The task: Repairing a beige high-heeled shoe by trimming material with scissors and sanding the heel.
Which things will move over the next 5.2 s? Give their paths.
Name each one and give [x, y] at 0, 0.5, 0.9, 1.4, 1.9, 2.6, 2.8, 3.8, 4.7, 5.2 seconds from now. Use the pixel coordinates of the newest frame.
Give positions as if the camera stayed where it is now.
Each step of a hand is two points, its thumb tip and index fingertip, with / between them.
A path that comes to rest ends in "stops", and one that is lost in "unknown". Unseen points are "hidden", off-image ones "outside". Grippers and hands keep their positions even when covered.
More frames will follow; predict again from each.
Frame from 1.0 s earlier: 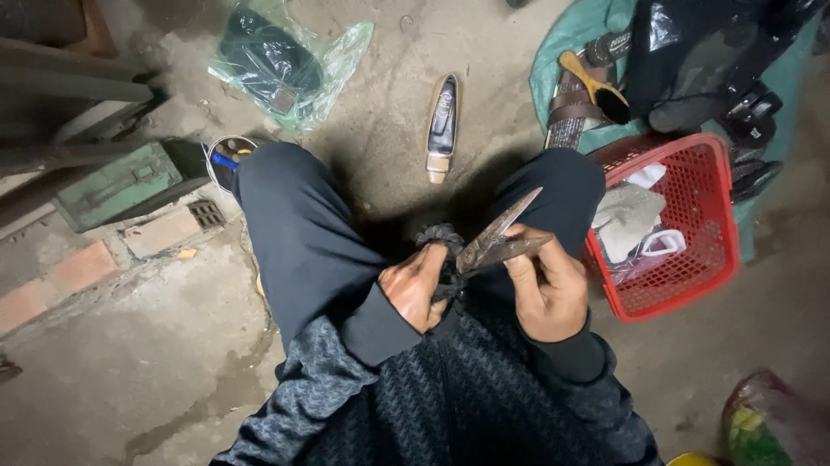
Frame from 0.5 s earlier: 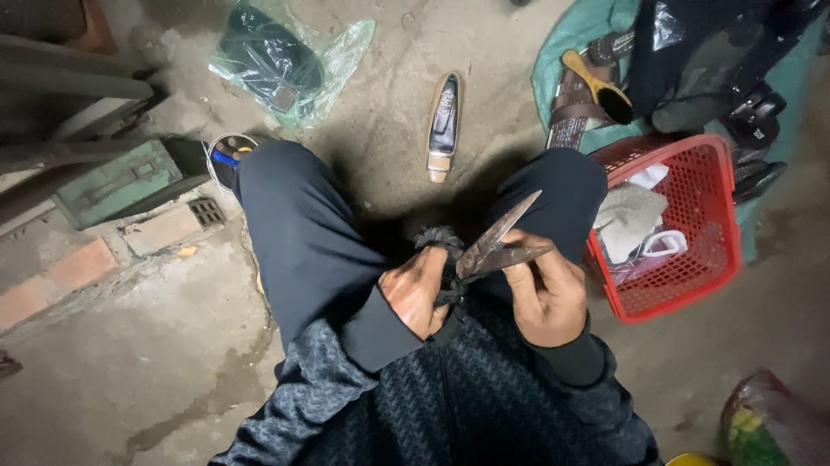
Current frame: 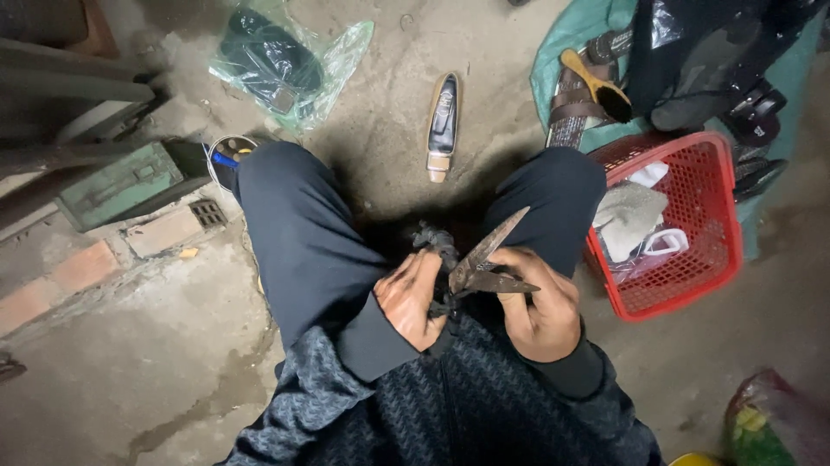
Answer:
large rusty scissors with black wrapped handles: [462, 276] [463, 276] [462, 276] [465, 266] [464, 264] [462, 268] [462, 267] [458, 257] [457, 254] [454, 263]
small dark rubber heel piece: [493, 267] [498, 268] [489, 272] [497, 254] [502, 250] [498, 254] [497, 251] [499, 240] [493, 235] [493, 245]
right hand: [504, 267]/[490, 255] [506, 268]/[494, 255] [506, 271]/[486, 259] [503, 262]/[491, 252] [505, 253]/[493, 243] [502, 263]/[493, 253] [502, 263]/[494, 253] [496, 251]/[488, 238] [491, 246]/[482, 236] [487, 256]/[479, 243]

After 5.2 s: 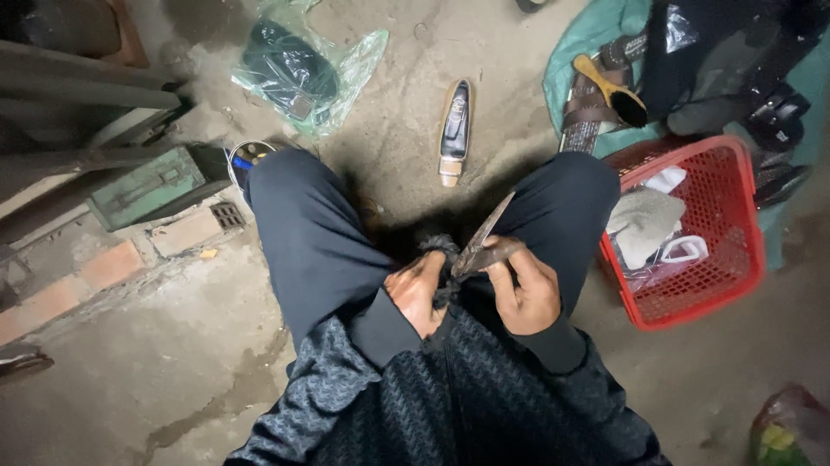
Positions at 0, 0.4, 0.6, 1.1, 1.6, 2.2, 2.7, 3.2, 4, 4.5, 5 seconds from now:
large rusty scissors with black wrapped handles: [463, 264] [461, 256] [456, 253] [432, 235] [281, 218] [269, 179] [258, 176] [254, 168] [245, 142] [249, 184] hidden
small dark rubber heel piece: [501, 246] [494, 235] [493, 234] [504, 214] [506, 219] [514, 179] [490, 136] [489, 130] [492, 122] [569, 107] [605, 85]
left hand: [449, 297]/[442, 267] [448, 296]/[440, 264] [441, 290]/[435, 268] [444, 270]/[426, 254] [316, 224]/[297, 227] [280, 208]/[268, 203] [274, 198]/[265, 207] [264, 188]/[259, 192] [229, 213]/[225, 208] [341, 171]/[335, 158] [440, 164]/[430, 141]
right hand: [494, 257]/[487, 244] [490, 248]/[483, 233] [492, 241]/[490, 228] [522, 219]/[505, 200] [505, 222]/[508, 207] [507, 183]/[510, 185] [478, 145]/[488, 124] [478, 140]/[476, 140] [494, 131]/[485, 120] [547, 119]/[556, 94] [593, 82]/[581, 87]

